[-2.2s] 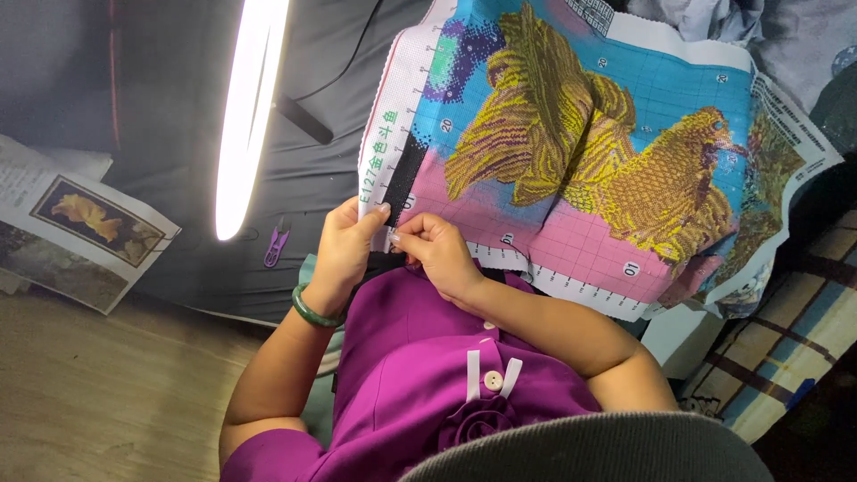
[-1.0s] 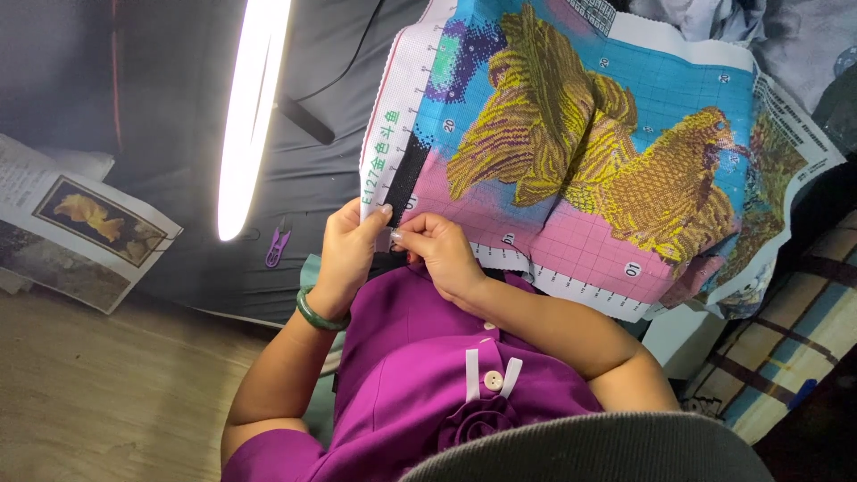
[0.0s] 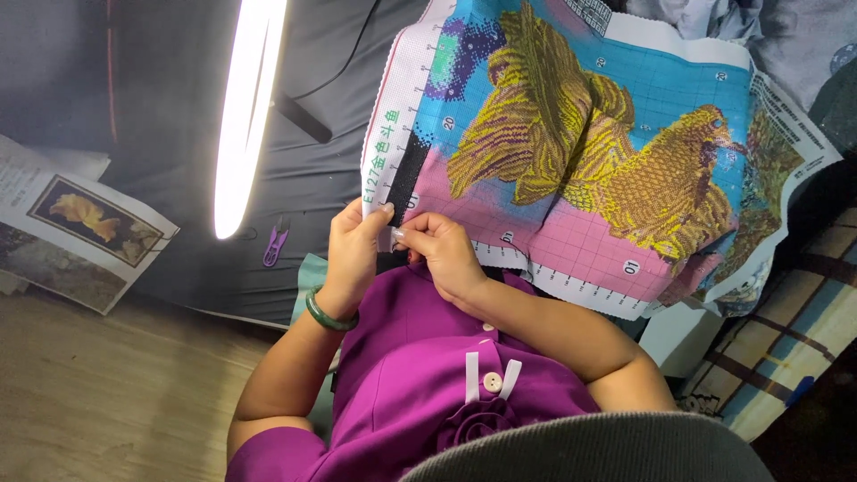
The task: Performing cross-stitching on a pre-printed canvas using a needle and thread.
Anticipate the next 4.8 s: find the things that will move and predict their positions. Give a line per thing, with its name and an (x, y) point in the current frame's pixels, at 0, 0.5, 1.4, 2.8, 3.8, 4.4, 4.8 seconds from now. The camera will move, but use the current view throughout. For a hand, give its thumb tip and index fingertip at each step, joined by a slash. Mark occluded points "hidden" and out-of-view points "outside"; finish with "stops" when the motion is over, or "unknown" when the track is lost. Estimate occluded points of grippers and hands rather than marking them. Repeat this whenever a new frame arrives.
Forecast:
left hand: (389, 209)/(388, 212) (391, 208)/(386, 222) (395, 207)/(388, 219) (399, 207)/(389, 220) (401, 210)/(396, 221) (405, 201)/(396, 204) (403, 203)/(394, 205)

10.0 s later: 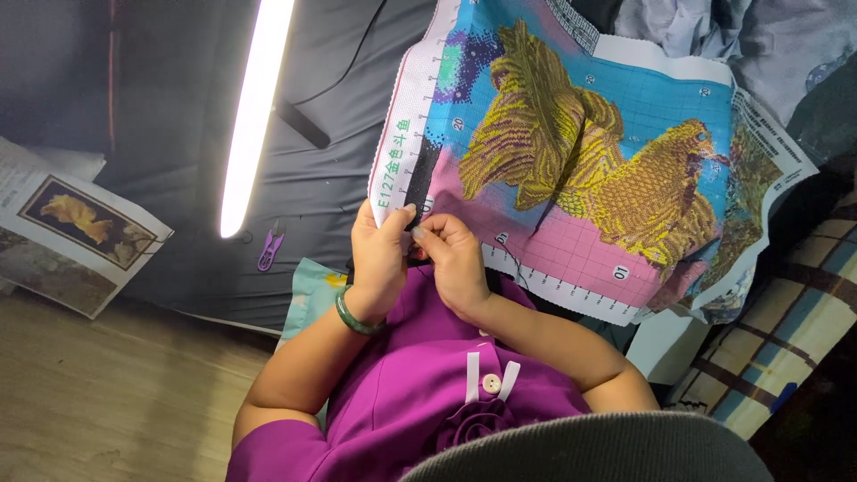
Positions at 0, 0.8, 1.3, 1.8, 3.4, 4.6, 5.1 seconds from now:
printed cross-stitch canvas with golden fish: (557, 159) (559, 159) (561, 160) (556, 159) (547, 159) (539, 155) (539, 156)
needle with black thread: (414, 226) (414, 223) (420, 217) (431, 200) (410, 181) hidden hidden
left hand: (417, 205)/(402, 199) (417, 203)/(400, 190) (423, 200)/(405, 190) (391, 212)/(361, 187) (402, 189)/(387, 162) (386, 179)/(383, 166) (385, 180)/(381, 169)
right hand: (414, 230)/(413, 232) (417, 228)/(415, 229) (421, 221)/(432, 218) (440, 202)/(426, 176) (423, 147)/(425, 163) unknown

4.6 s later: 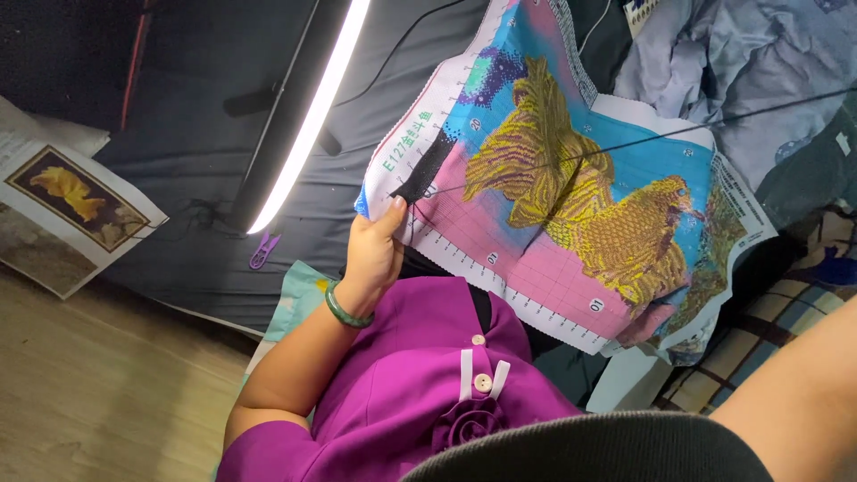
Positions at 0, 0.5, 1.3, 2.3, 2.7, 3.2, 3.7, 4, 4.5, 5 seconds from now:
needle with black thread: hidden hidden (456, 203) (417, 195) (418, 195) (419, 192) (420, 191) (420, 191) (421, 191) (471, 187)
left hand: (406, 188)/(403, 176) (405, 189)/(402, 178) (396, 191)/(401, 186) (406, 206)/(405, 185) (407, 207)/(404, 185) (406, 205)/(403, 185) (405, 202)/(400, 182) (404, 202)/(401, 182) (406, 201)/(401, 180) (405, 192)/(392, 175)

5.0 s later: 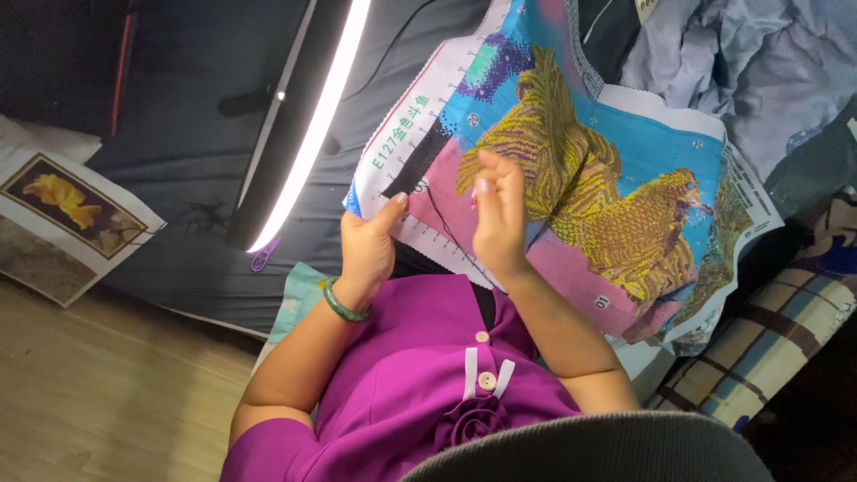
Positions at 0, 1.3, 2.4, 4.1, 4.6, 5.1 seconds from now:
needle with black thread: (475, 187) (413, 198) (411, 207) hidden hidden hidden
left hand: (407, 192)/(393, 175) (403, 174)/(392, 170) (415, 186)/(401, 178) (391, 177)/(386, 165) (392, 179)/(387, 167) (418, 195)/(399, 163)
right hand: (482, 184)/(475, 164) (422, 205)/(419, 199) (419, 209)/(419, 206) unknown

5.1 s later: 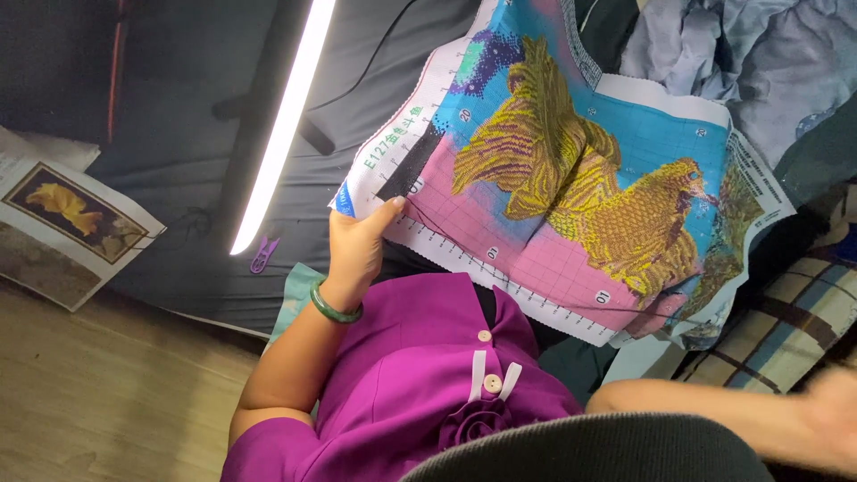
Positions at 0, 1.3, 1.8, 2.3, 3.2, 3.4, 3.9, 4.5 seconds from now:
left hand: (406, 191)/(386, 160) (385, 180)/(380, 171) stops

